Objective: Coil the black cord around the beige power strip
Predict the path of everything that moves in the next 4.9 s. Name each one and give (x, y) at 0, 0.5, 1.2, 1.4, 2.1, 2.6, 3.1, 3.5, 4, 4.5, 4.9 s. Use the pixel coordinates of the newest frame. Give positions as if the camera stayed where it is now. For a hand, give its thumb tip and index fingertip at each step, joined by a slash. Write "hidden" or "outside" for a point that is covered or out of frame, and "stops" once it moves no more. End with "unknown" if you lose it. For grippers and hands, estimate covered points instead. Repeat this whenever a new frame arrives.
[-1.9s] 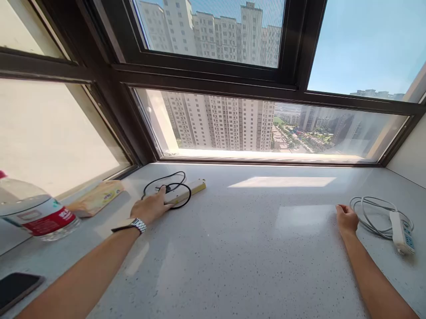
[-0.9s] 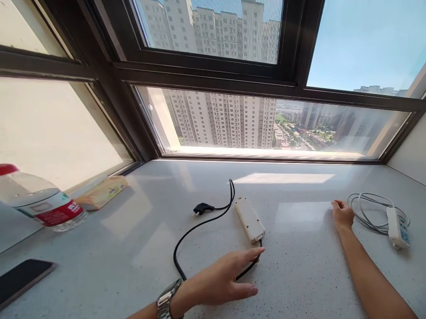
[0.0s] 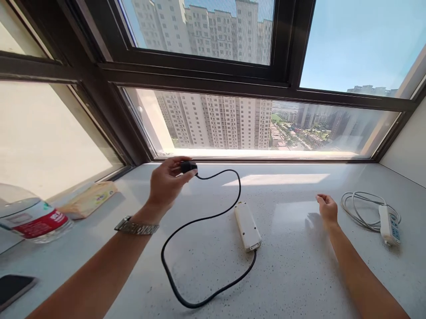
beige power strip with black cord: (248, 226) (243, 228) (243, 230) (245, 236) (249, 236) (247, 234) stops
left hand: (199, 170)/(190, 161) (219, 180)/(205, 166) (200, 175)/(221, 174) (217, 178)/(240, 184) (253, 187)/(275, 205) (266, 195)/(282, 207) (271, 199)/(279, 207) (275, 208)/(276, 220) (272, 215)/(271, 226) (271, 215)/(272, 225) (216, 178)/(222, 180)
right hand: (317, 195)/(316, 196) (265, 192)/(243, 225) (257, 213)/(255, 237) (247, 228)/(254, 249) (265, 207)/(261, 223) (268, 200)/(265, 219) (273, 199)/(273, 219) (270, 206)/(281, 229) (268, 215)/(286, 237) (267, 208)/(281, 229) (258, 225)/(270, 234)

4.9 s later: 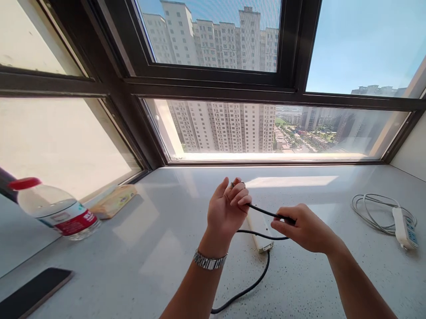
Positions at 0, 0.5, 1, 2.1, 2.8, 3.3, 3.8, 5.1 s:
beige power strip with black cord: (260, 231) (261, 229) (263, 231) (271, 236) (270, 235) (271, 232) (298, 224) (298, 224)
left hand: (231, 179)/(237, 181) (161, 185)/(170, 189) (84, 184)/(99, 212) (288, 205)/(271, 210) (267, 190)/(273, 204) (166, 176)/(167, 199) (135, 177)/(127, 213) (252, 206)/(241, 204)
right hand: (272, 224)/(284, 233) (286, 221)/(292, 222) (305, 196)/(315, 200) (282, 198)/(290, 205) (278, 211)/(285, 204) (281, 222)/(289, 222) (285, 208)/(285, 211) (267, 242)/(272, 239)

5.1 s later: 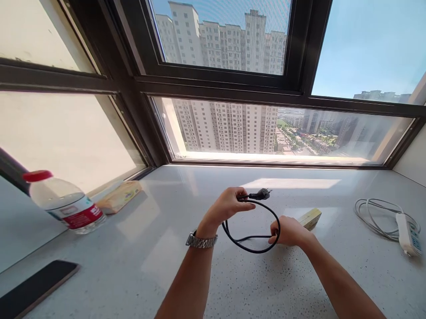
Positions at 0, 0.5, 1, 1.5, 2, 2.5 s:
beige power strip with black cord: (301, 226) (305, 220) (302, 201) (296, 231) (290, 272) (286, 229)
left hand: (256, 206)/(245, 204) (228, 175)/(224, 184) (229, 175)/(226, 192) (272, 202)/(256, 214) (290, 214)/(286, 217) (274, 204)/(271, 197)
right hand: (269, 243)/(273, 240) (302, 221)/(302, 206) (310, 193)/(313, 186) (288, 206)/(289, 201) (271, 245)/(280, 242) (289, 202)/(287, 204)

